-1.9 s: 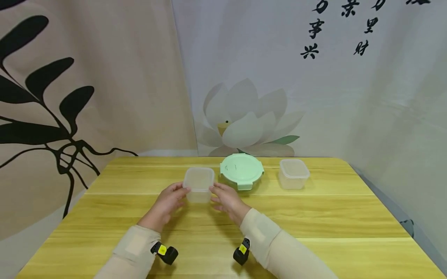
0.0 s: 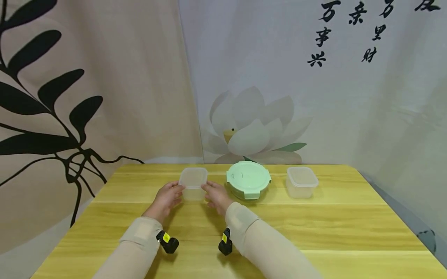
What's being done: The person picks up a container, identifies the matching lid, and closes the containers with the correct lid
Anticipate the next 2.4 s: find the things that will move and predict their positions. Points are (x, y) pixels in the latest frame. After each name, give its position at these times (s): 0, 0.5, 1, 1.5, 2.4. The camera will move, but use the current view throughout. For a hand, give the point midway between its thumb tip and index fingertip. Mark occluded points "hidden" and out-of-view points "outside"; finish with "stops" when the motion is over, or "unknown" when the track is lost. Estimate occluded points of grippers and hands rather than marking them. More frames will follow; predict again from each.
right hand: (200, 183) (198, 183) (198, 182) (199, 182) (211, 182)

